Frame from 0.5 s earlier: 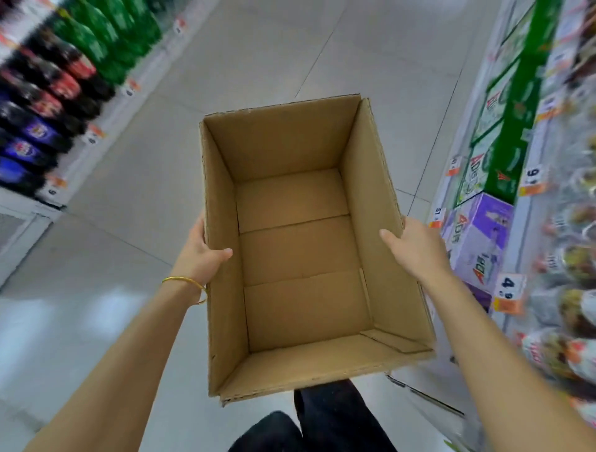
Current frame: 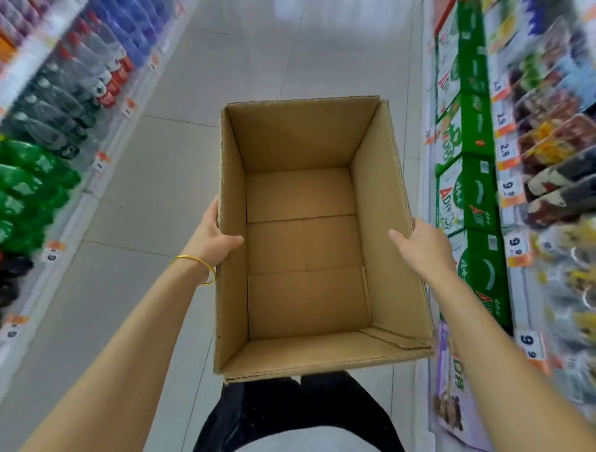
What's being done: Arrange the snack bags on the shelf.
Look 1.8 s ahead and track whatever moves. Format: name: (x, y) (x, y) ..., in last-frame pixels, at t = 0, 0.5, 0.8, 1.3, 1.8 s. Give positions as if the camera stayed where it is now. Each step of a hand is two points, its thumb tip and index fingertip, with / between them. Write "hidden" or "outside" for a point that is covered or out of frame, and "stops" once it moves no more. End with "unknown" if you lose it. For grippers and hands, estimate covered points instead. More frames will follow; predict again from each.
empty brown cardboard box: (309, 242) outside outside outside outside
left hand: (243, 234)/(231, 194) outside outside outside outside
right hand: (390, 225)/(404, 221) outside outside outside outside

